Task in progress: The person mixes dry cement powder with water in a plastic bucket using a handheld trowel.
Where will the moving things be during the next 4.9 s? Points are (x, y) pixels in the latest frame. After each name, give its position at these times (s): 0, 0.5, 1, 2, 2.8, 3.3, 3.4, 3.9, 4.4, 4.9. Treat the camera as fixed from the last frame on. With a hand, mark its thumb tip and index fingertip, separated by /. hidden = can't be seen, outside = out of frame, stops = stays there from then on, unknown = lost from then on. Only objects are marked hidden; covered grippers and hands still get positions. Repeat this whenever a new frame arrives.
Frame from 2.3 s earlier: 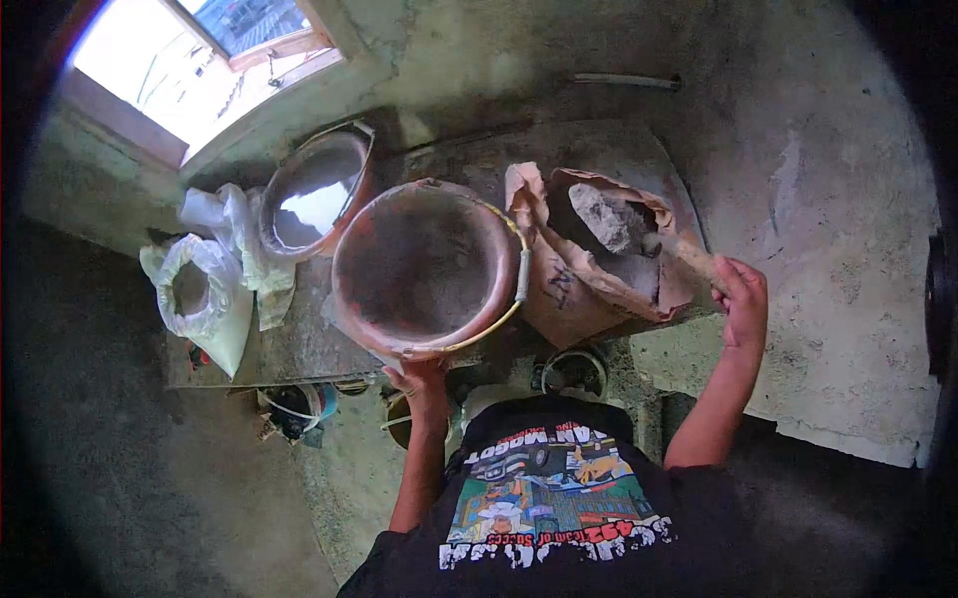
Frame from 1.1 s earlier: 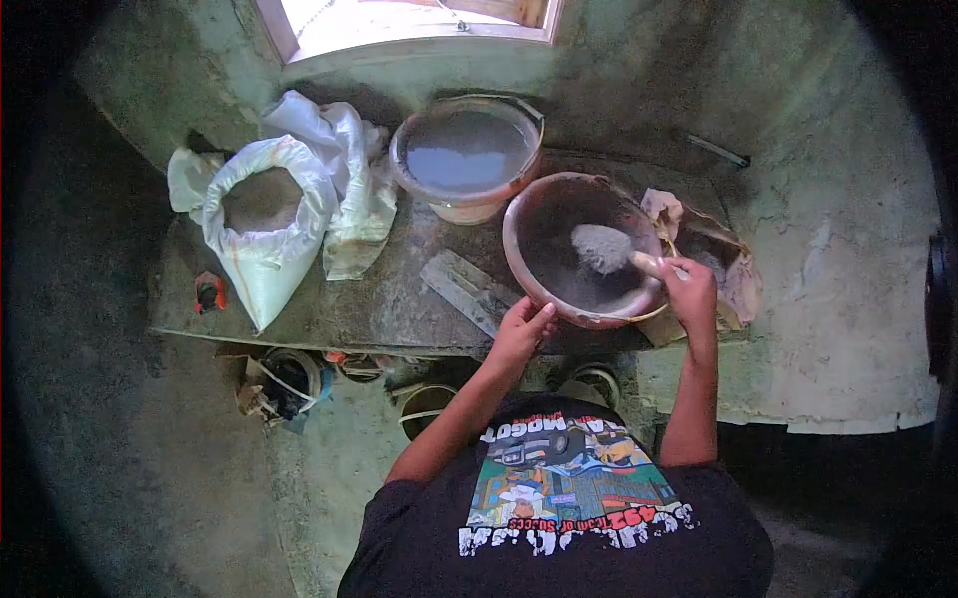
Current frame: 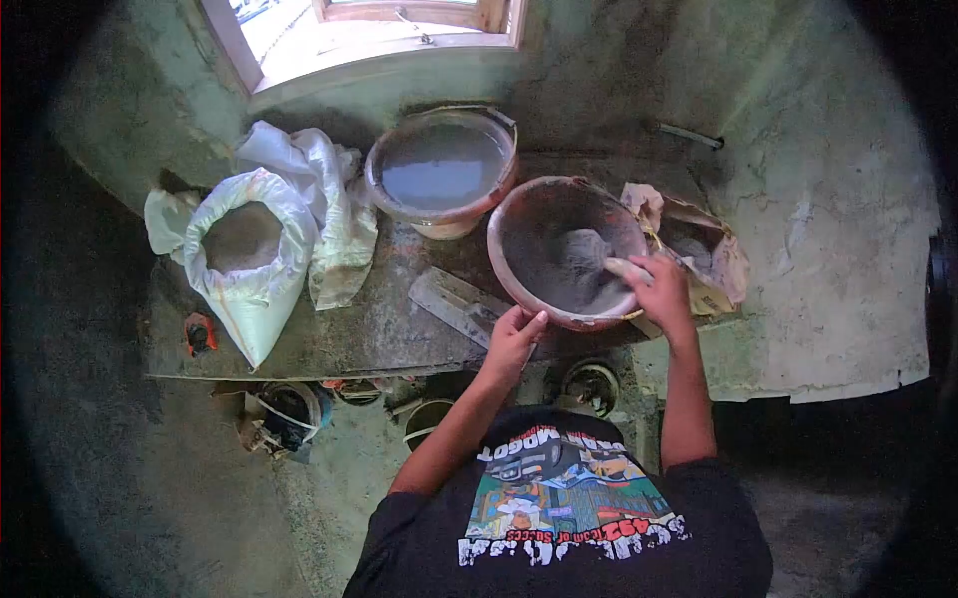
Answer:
orange plastic mixing bucket with cement mix: (569, 253) (569, 252) (577, 253) (554, 287) (572, 259) (575, 259) (576, 259) (581, 250) (612, 254) (605, 254)
pointed trowel with wooden handle: (603, 262) (596, 257) (650, 241) (632, 263) (623, 280) (603, 277) (599, 275) (592, 243) (629, 232) (634, 271)
left hand: (547, 316)/(547, 319) (542, 314)/(541, 318) (539, 306)/(526, 303) (522, 356)/(521, 345) (538, 302)/(539, 309) (536, 305)/(537, 312) (540, 301)/(541, 311) (539, 277)/(519, 242) (570, 264)/(557, 218) (557, 248)/(551, 208)
right hand: (627, 277)/(634, 262) (630, 287)/(632, 259) (700, 283)/(690, 272) (665, 315)/(662, 283) (656, 299)/(645, 285) (625, 277)/(611, 262) (623, 275)/(618, 262) (618, 263)/(616, 254) (642, 264)/(647, 246) (661, 296)/(653, 283)

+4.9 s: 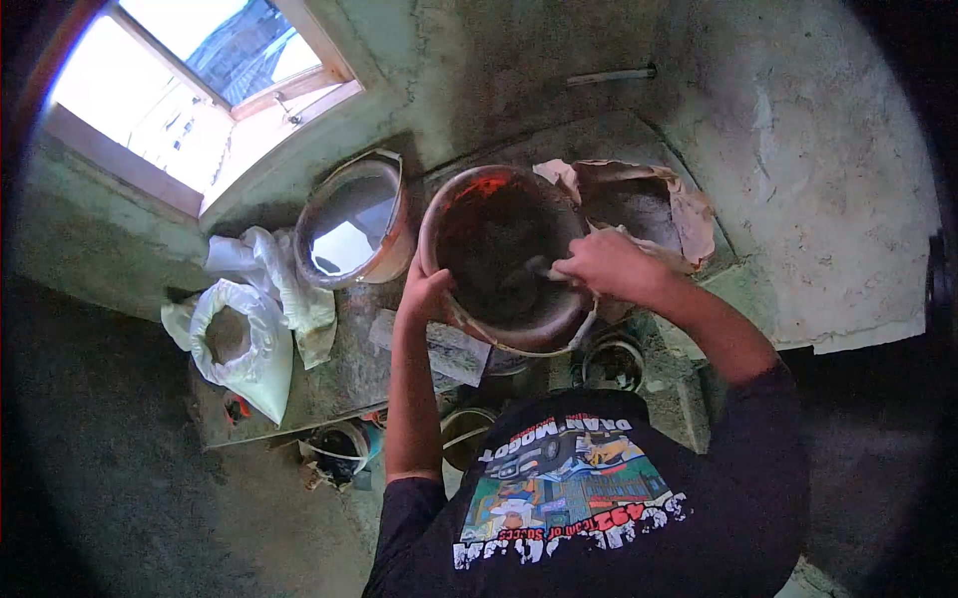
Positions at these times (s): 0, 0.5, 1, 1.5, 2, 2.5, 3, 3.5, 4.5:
orange plastic mixing bucket with cement mix: (507, 259) (512, 257) (510, 258) (509, 258) (504, 255) (504, 251) (511, 256) (512, 259) (464, 270)
pointed trowel with wooden handle: (539, 269) (533, 257) (544, 295) (530, 244) (533, 273) (527, 241) (526, 233) (537, 286) (423, 192)
left hand: (446, 275)/(439, 233) (455, 269)/(450, 223) (456, 267)/(451, 221) (453, 268)/(449, 223) (448, 264)/(442, 219) (447, 260)/(440, 215) (455, 263)/(451, 216) (457, 267)/(454, 208) (409, 297)/(407, 289)
right hand: (581, 287)/(567, 275) (560, 274)/(557, 264) (582, 312)/(570, 289) (566, 270)/(556, 250) (570, 277)/(550, 275) (560, 256)/(546, 246) (556, 261)/(545, 242) (568, 297)/(547, 286) (480, 184)/(487, 193)

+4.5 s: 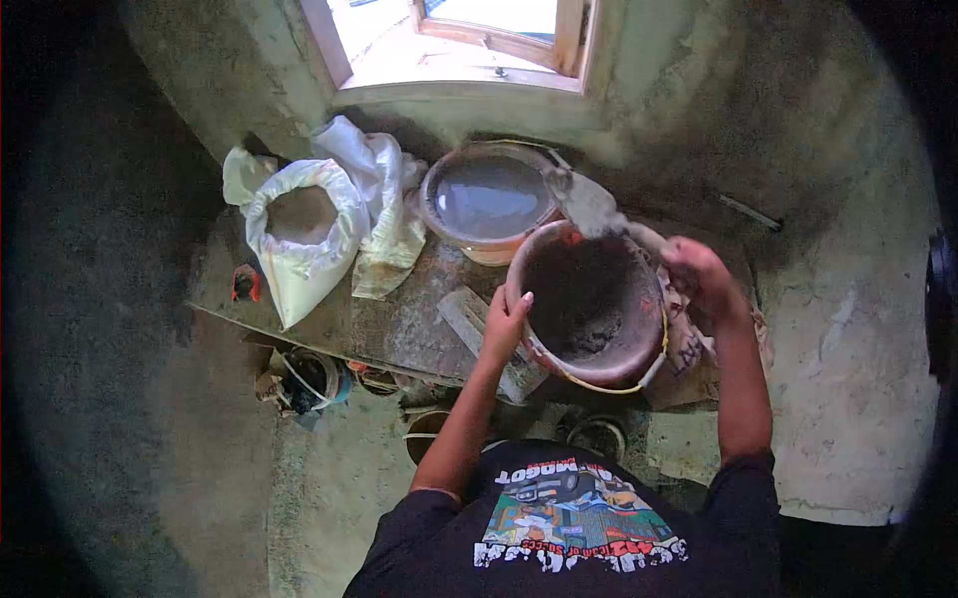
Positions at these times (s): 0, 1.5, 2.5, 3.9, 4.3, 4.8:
pointed trowel with wooden handle: (617, 223) (606, 226) (545, 195) (609, 195) (556, 192) (534, 200)
left hand: (528, 296)/(522, 286) (535, 346)/(530, 343) (536, 344)/(534, 356) (537, 343)/(524, 325) (545, 343)/(525, 324) (547, 345)/(531, 324)
right hand: (669, 251)/(664, 259) (657, 252)/(662, 244) (567, 199)/(579, 199) (642, 235)/(652, 216) (573, 211)/(582, 201) (558, 202)/(563, 209)

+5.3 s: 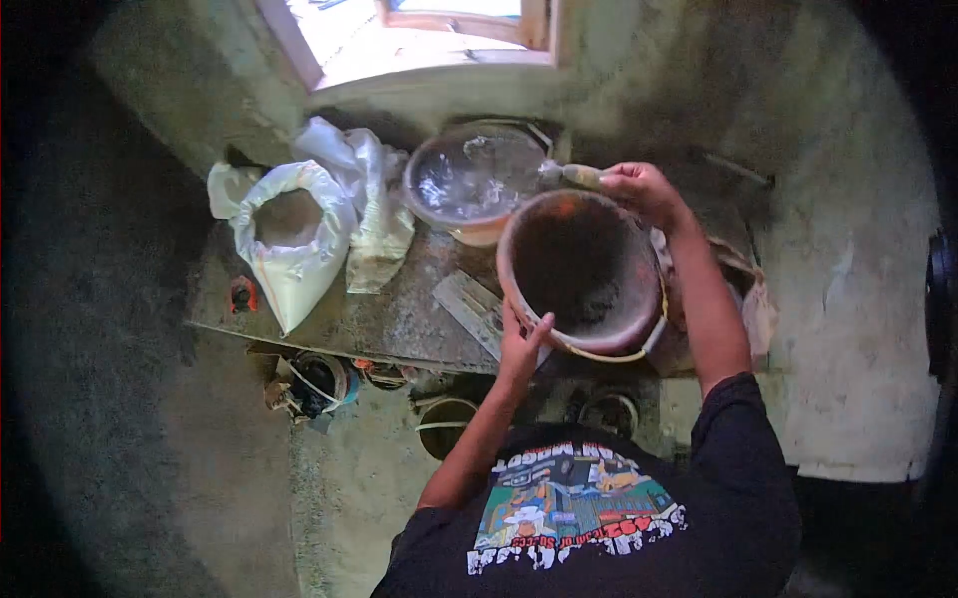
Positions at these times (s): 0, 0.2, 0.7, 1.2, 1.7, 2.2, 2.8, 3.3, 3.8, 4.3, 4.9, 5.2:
orange plastic mixing bucket with cement mix: (579, 274) (582, 280) (600, 276) (619, 295) (637, 291) (623, 285) (623, 283) (617, 281) (620, 280) (618, 277) (631, 286) (633, 287)
pointed trowel with wooden handle: (548, 172) (602, 210) (665, 280) (653, 291) (631, 333) (624, 342) (646, 290) (612, 322) (656, 293) (624, 321) (633, 314) (652, 286)
left hand: (547, 317)/(517, 291) (562, 323)/(534, 300) (560, 313)/(528, 258) (587, 300)/(575, 261) (603, 285)/(597, 239) (581, 273)/(577, 239) (582, 263)/(579, 228) (566, 251)/(565, 220) (583, 252)/(580, 219) (577, 245)/(576, 217) (601, 265)/(594, 232) (609, 269)/(599, 233)
right hand: (605, 181)/(603, 186) (659, 247)/(656, 235) (683, 335)/(697, 308) (669, 319)/(666, 294) (634, 362)/(637, 350) (637, 377)/(642, 353) (656, 323)/(659, 296) (635, 349)/(621, 326) (681, 325)/(670, 302) (646, 354)/(642, 332) (648, 335)/(646, 320) (664, 323)/(662, 294)

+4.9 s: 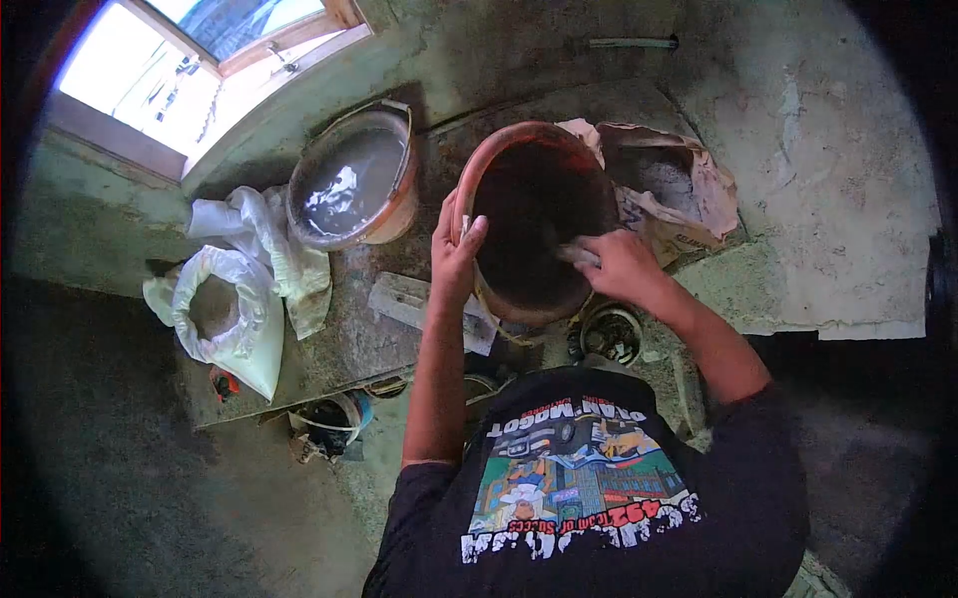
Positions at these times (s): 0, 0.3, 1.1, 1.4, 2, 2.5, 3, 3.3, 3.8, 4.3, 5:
pointed trowel with wooden handle: (558, 248) (561, 214) (571, 278) (580, 239) (570, 271) (557, 247) (572, 258) (571, 244) (575, 198) (563, 272) (565, 201)
right hand: (584, 265)/(577, 248) (593, 249)/(575, 218) (607, 307)/(595, 277) (608, 262)/(595, 235) (599, 298)/(584, 268) (589, 264)/(569, 243) (625, 280)/(605, 249) (607, 258)/(591, 234) (605, 220)/(589, 191) (601, 300)/(590, 265) (597, 232)/(585, 203)

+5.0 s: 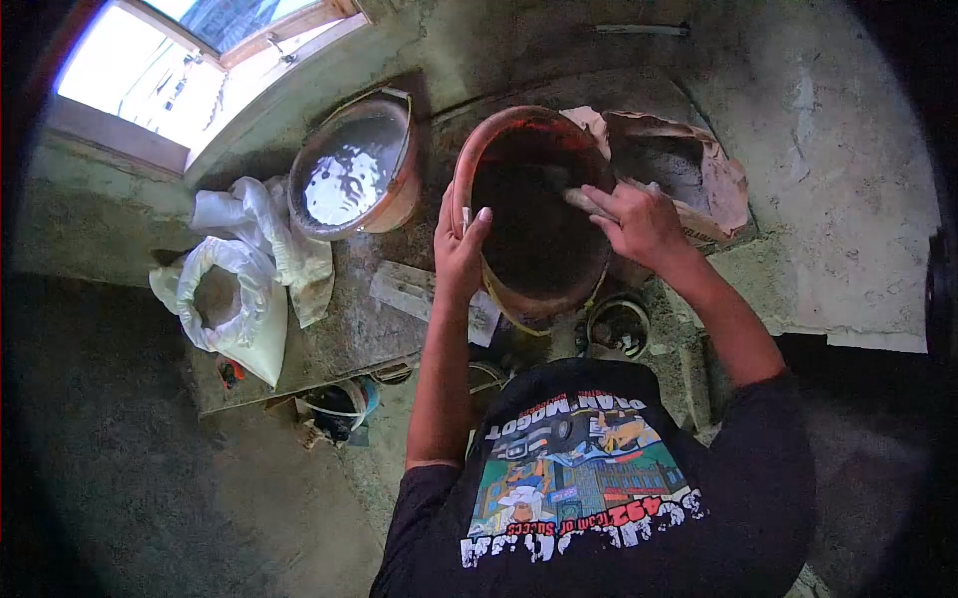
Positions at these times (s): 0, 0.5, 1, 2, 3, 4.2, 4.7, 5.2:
pointed trowel with wooden handle: (566, 191) (564, 272) (573, 209) (556, 276) (567, 249) (532, 265) (578, 222) (551, 277)
left hand: (489, 212)/(469, 176) (484, 208)/(464, 173) (489, 209)/(467, 172) (482, 209)/(461, 174) (493, 211)/(470, 171) (446, 248)/(432, 212) (464, 259)/(442, 211) (467, 234)/(454, 195)
right hand: (600, 225)/(587, 194) (600, 298)/(587, 268) (604, 233)/(587, 209) (593, 316)/(583, 281) (591, 276)/(578, 250) (556, 295)/(557, 267) (585, 261)/(582, 238) (575, 306)/(568, 278)

